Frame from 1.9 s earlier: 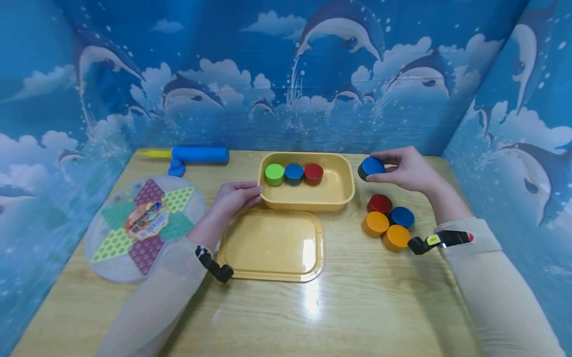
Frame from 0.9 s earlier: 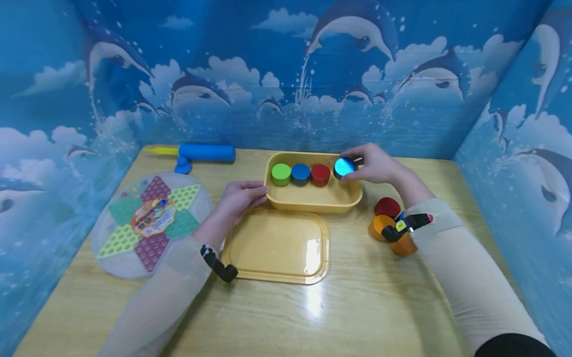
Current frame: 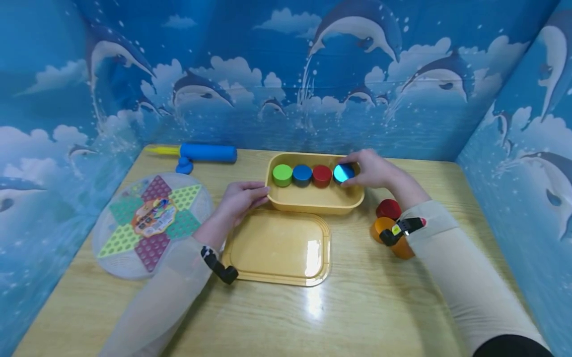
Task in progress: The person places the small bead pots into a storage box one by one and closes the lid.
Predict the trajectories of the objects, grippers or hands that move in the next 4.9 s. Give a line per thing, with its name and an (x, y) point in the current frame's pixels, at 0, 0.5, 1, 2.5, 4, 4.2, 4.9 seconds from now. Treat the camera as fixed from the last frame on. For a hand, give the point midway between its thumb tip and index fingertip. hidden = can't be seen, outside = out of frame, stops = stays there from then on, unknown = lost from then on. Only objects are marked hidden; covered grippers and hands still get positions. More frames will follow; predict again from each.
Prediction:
orange-lidded bead pot: (403, 249) (403, 249) (403, 249) (403, 249) (408, 244) (409, 245) (407, 232)
right hand: (339, 174) (337, 178) (337, 174) (390, 206) (408, 247) (407, 246) (403, 232)

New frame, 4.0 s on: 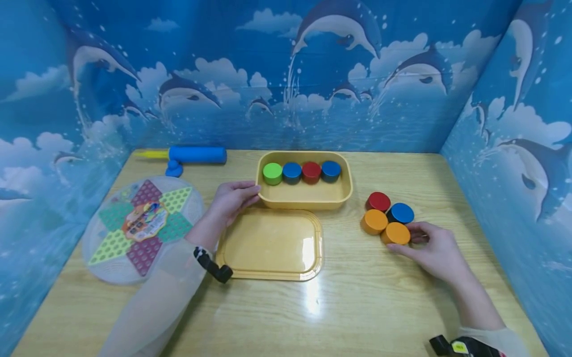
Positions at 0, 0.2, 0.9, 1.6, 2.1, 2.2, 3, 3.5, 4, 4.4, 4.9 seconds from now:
orange-lidded bead pot: (395, 235) (396, 236) (393, 222) (347, 194) (323, 183) (316, 181) (286, 184) (276, 189) (276, 192) (271, 193) (272, 192)
right hand: (396, 238) (395, 237) (390, 224) (346, 194) (321, 183) (314, 181) (282, 185) (273, 189) (275, 191) (273, 193) (277, 191)

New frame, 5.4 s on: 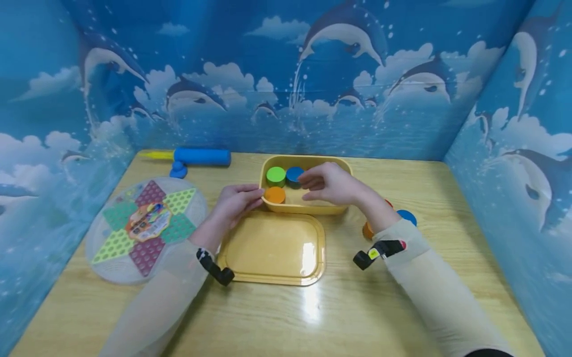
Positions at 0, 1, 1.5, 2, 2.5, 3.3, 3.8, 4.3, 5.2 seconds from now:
blue-lidded bead pot: (407, 217) (407, 217) (407, 217) (404, 221) (409, 218) (396, 199) (367, 189) (341, 186) (302, 193)
right hand: (300, 189) (378, 195) (401, 211) (404, 221) (410, 217) (396, 197) (367, 188) (340, 184) (300, 192)

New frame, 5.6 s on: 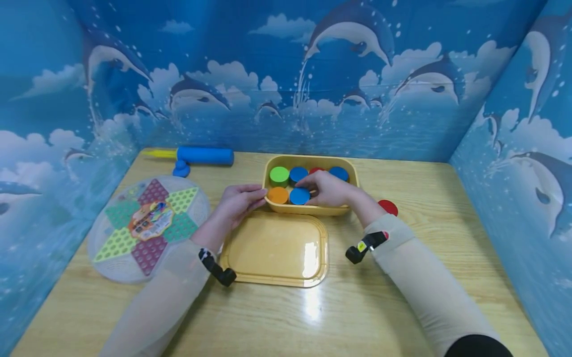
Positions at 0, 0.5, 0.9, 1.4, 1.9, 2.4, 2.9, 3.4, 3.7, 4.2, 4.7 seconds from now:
red-lidded bead pot: (388, 207) (388, 207) (388, 207) (388, 207) (388, 207) (388, 207) (389, 210) (389, 211) (393, 207) (391, 191) (361, 184)
right hand: (299, 196) (299, 196) (303, 195) (326, 189) (360, 189) (386, 198) (388, 211) (387, 212) (392, 207) (389, 191) (361, 183)

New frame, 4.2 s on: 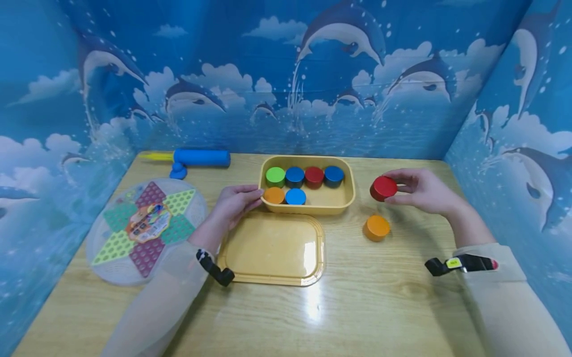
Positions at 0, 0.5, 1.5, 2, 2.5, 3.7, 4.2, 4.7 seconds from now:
red-lidded bead pot: (383, 188) (354, 182) (318, 195) stops
orange-lidded bead pot: (376, 228) (376, 228) (376, 228) (376, 228) (376, 228) (377, 227) (381, 216) (375, 191)
right hand: (384, 189) (355, 182) (317, 195) (317, 197) (322, 193) (375, 226) (379, 214) (372, 192)

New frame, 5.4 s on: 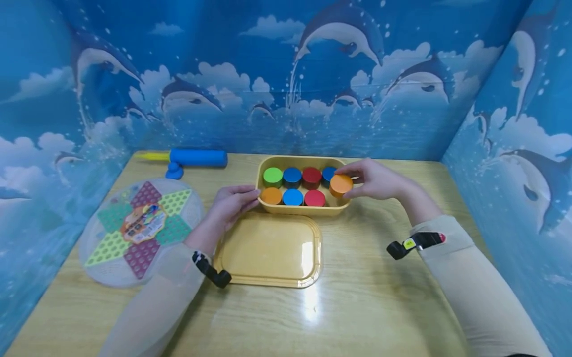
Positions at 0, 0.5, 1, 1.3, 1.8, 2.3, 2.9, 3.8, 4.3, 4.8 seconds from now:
orange-lidded bead pot: (341, 185) (334, 193) (333, 196) stops
left hand: (256, 189) (257, 190) (257, 190) (257, 190) (257, 190) (256, 189) (226, 193) (214, 224) (216, 226) (222, 230)
right hand: (338, 185) (332, 193) (330, 195) (331, 197) (329, 196) (335, 192) (352, 199) (335, 236) (322, 242) (321, 243)

